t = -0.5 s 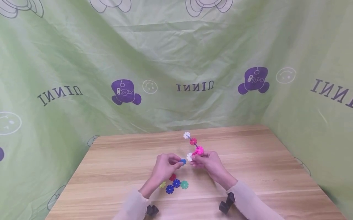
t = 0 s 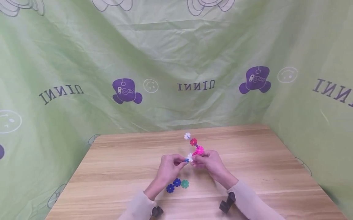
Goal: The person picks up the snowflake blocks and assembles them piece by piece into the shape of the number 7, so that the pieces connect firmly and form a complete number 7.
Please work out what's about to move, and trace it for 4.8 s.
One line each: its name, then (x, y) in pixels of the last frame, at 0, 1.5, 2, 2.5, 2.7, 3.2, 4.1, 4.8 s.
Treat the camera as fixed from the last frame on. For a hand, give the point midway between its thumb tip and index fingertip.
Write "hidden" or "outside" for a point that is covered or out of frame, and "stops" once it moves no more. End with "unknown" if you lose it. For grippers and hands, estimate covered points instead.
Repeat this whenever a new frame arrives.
yellow snowflake block: hidden hidden (163, 174) (163, 173) (165, 172) (177, 169) (182, 167) (182, 168)
left hand: (187, 163) (171, 170) (166, 176) (164, 176) (166, 174) (176, 169) (181, 167) (182, 168)

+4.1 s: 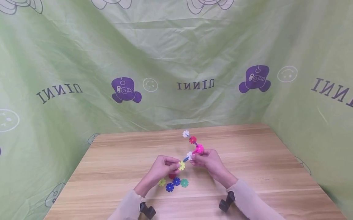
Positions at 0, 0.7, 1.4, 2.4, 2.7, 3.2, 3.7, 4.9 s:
multicolored snowflake block chain: (199, 149) (199, 150) (196, 145) (195, 142) (195, 141) (195, 141) (195, 142) (199, 141)
light blue snowflake block: (186, 159) (187, 161) (188, 158) (190, 154) (190, 154) (190, 154) (191, 153) (193, 151)
yellow snowflake block: (181, 166) (182, 167) (185, 163) (188, 160) (187, 160) (187, 160) (188, 159) (189, 157)
red snowflake block: (172, 176) (172, 176) (172, 176) (172, 176) (173, 174) (173, 174) (172, 173) (186, 161)
left hand: (181, 166) (182, 166) (184, 163) (177, 170) (175, 176) (174, 178) (173, 177) (187, 164)

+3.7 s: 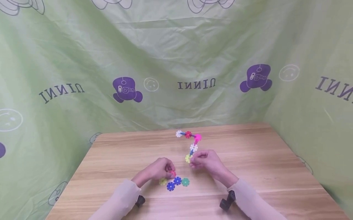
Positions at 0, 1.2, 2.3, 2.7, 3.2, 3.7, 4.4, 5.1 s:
red snowflake block: (173, 173) (186, 160) stops
yellow snowflake block: (163, 182) (163, 182) (163, 182) (163, 182) (163, 181) (163, 180) (173, 170) (184, 165)
left hand: (174, 177) (188, 164) (185, 163) (173, 173) (163, 183) (163, 183) (172, 171) (184, 166)

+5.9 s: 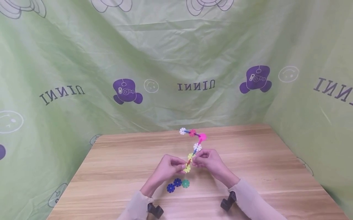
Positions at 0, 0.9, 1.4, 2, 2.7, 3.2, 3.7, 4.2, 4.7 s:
multicolored snowflake block chain: (200, 142) (192, 140) (199, 135) stops
light blue snowflake block: (195, 152) (191, 147) (197, 141) stops
yellow snowflake block: (191, 157) (190, 151) (195, 146) stops
red snowflake block: (189, 163) (189, 157) (193, 150) stops
yellow snowflake block: (187, 169) (187, 163) (191, 157) stops
green snowflake block: (186, 183) (186, 183) (186, 183) (186, 182) (187, 168) (189, 162) stops
left hand: (186, 167) (187, 162) (187, 180) (187, 185) (187, 171) (189, 166) (191, 165) (191, 164) (186, 171)

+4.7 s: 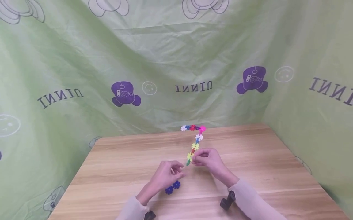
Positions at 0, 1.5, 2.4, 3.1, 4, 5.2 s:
dark blue snowflake block: (176, 185) (178, 181) (186, 169) (188, 168) (187, 165) (189, 162)
left hand: (185, 172) (179, 181) (185, 168) (187, 166) (186, 164) (172, 188)
right hand: (194, 159) (194, 158) (194, 157) (193, 159) (190, 166) (192, 164)

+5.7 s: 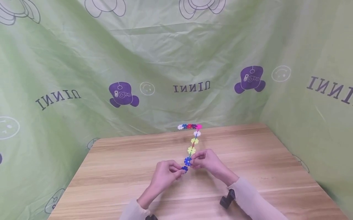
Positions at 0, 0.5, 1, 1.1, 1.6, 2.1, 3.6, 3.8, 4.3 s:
multicolored snowflake block chain: (197, 134) (199, 133) (199, 132) (200, 132) (203, 132) (202, 132) (194, 135) (192, 136) (184, 144)
light blue snowflake block: (196, 137) (197, 136) (197, 136) (198, 136) (201, 136) (200, 135) (194, 138) (192, 140) (184, 147)
yellow snowflake block: (195, 141) (196, 140) (196, 140) (196, 140) (199, 140) (198, 139) (193, 141) (191, 143) (183, 151)
red snowflake block: (193, 145) (194, 144) (194, 145) (194, 145) (196, 144) (196, 143) (191, 146) (190, 147) (183, 155)
yellow snowflake block: (191, 150) (192, 149) (192, 149) (192, 149) (194, 149) (193, 148) (190, 150) (189, 152) (182, 160)
green snowflake block: (190, 156) (190, 154) (190, 155) (190, 155) (191, 154) (191, 153) (188, 155) (187, 157) (182, 166)
dark blue snowflake block: (188, 161) (188, 160) (188, 161) (188, 160) (188, 160) (189, 159) (186, 162) (185, 163) (181, 172)
dark blue snowflake block: (185, 169) (187, 166) (186, 165) (186, 165) (187, 164) (187, 164) (185, 168) (184, 171) (181, 179)
left hand: (184, 173) (186, 170) (186, 169) (186, 169) (187, 167) (188, 166) (171, 155) (165, 150) (159, 148)
right hand: (191, 162) (192, 161) (191, 162) (191, 162) (191, 162) (191, 161) (189, 163) (189, 165) (184, 173)

